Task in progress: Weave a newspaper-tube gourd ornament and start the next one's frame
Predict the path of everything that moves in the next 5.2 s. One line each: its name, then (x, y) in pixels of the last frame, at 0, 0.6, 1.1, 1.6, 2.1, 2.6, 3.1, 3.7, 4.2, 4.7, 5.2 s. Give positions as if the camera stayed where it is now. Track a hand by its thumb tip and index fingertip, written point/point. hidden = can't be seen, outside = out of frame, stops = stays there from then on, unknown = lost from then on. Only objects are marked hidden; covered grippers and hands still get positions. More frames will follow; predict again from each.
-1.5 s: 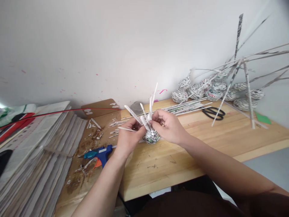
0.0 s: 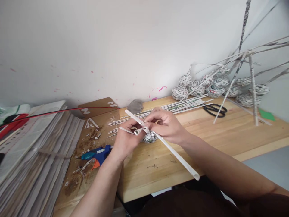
woven newspaper gourd with protruding tubes: (149, 135) (147, 133) (147, 132) (148, 133) (147, 133) (148, 133) (147, 133) (147, 135) (147, 137) (149, 134) (145, 126)
left hand: (151, 129)/(147, 130) (143, 127)/(144, 127) (142, 125)/(141, 127) (144, 126)/(142, 125) (144, 124)/(144, 121) (143, 131)/(146, 119) (146, 124)/(143, 122) (144, 123)/(140, 122) (145, 123)/(145, 122) (143, 122)/(143, 121) (139, 121)/(140, 121)
right hand: (143, 125)/(145, 126) (150, 131)/(146, 125) (157, 123)/(149, 125) (149, 125)/(147, 126) (149, 125)/(147, 125) (149, 122)/(149, 122) (150, 124)/(146, 125) (147, 126)/(147, 126) (149, 126)/(149, 127) (149, 120)/(148, 122) (152, 124)/(148, 123)

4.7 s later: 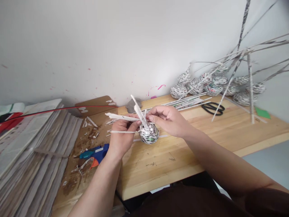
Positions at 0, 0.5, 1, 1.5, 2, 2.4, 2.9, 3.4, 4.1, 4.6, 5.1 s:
woven newspaper gourd with protruding tubes: (149, 132) (144, 125) (148, 124) (151, 124) (149, 125) (147, 128) (146, 128) (143, 132) (146, 129) stops
left hand: (143, 120)/(142, 120) (138, 119)/(139, 119) (140, 122)/(145, 121) (138, 121)/(141, 120) (137, 122)/(141, 120) (140, 121)/(141, 119) (141, 122)/(143, 122) (141, 123)/(140, 122) (140, 125)/(147, 123) (145, 129)/(150, 127) (145, 126)/(149, 125)
right hand: (148, 118)/(147, 121) (152, 123)/(147, 121) (148, 115)/(146, 114) (148, 120)/(147, 119) (146, 121)/(144, 120) (151, 121)/(144, 116) (149, 119)/(146, 115) (145, 125)/(145, 124) (146, 117)/(147, 117) (146, 121)/(146, 122) (148, 118)/(145, 119)

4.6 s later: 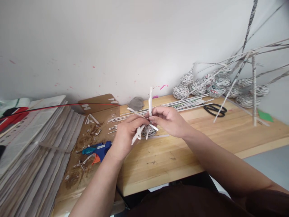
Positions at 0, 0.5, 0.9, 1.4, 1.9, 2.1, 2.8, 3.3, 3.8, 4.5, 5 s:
left hand: (147, 127)/(152, 125) (147, 125)/(151, 124) (148, 123)/(146, 123) (148, 123)/(147, 121) (149, 123)/(149, 122) (150, 123)/(149, 122) (147, 122)/(146, 117) (148, 123)/(147, 118) (149, 124)/(143, 117) (150, 123)/(147, 122) (151, 124)/(144, 120)
right hand: (149, 119)/(148, 120) (150, 117)/(147, 117) (151, 119)/(148, 120) (149, 117)/(145, 118) (150, 116)/(148, 116) (150, 117)/(148, 117) (151, 122)/(147, 111) (149, 121)/(146, 113) (149, 121)/(148, 110) (151, 119)/(149, 110) (149, 119)/(147, 112)

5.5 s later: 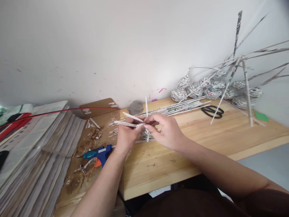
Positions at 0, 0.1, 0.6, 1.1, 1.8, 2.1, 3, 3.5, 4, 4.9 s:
black-handled scissors: (210, 111) (210, 111) (210, 111) (211, 110) (218, 121) (215, 126) (182, 167) (168, 153) (165, 150) (162, 148)
left hand: (149, 125)/(146, 119) (148, 124)/(145, 120) (146, 121)/(144, 124) (148, 122)/(144, 124) (146, 121)/(143, 123) (147, 122)/(143, 123) (147, 122)/(143, 121) (147, 123)/(145, 124) (147, 122)/(144, 125) (145, 120)/(143, 121)
right hand: (147, 126)/(146, 125) (149, 124)/(147, 124) (153, 130)/(147, 128) (216, 116)/(212, 115) (221, 120)/(217, 120) (199, 116)/(196, 111) (188, 171)/(183, 171) (167, 144)/(171, 164) (164, 139)/(168, 160) (162, 144)/(169, 159)

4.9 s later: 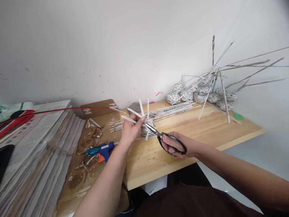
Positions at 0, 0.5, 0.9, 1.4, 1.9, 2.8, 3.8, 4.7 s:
black-handled scissors: (163, 137) (184, 125) (192, 120) stops
left hand: (146, 117)/(145, 119) (146, 116)/(144, 118) (148, 118)/(146, 118) (147, 117)/(145, 117) (145, 117)/(143, 118) (144, 119)/(144, 117) (143, 117)/(144, 119) (140, 118)/(140, 115)
right hand: (162, 136)/(168, 150) (187, 126)/(190, 126) (163, 120)/(160, 122) (149, 116)/(152, 119) (148, 124)/(147, 123) (150, 123)/(146, 120) (147, 120)/(146, 118) (144, 117)/(145, 117)

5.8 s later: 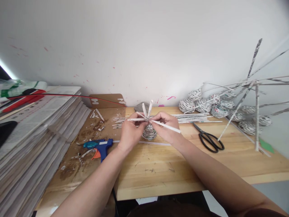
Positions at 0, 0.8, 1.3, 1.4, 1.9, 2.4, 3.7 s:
left hand: (149, 122)/(148, 118) (145, 120)/(145, 120) (146, 118)/(144, 121) (145, 118)/(143, 120) (147, 119)/(145, 121) (147, 119)/(144, 120) (148, 120)/(146, 120)
right hand: (151, 121)/(153, 123) (151, 124)/(148, 128) (151, 123)/(147, 120) (151, 124)/(147, 118) (152, 119)/(154, 123) (152, 126)/(151, 121) (153, 125)/(151, 124)

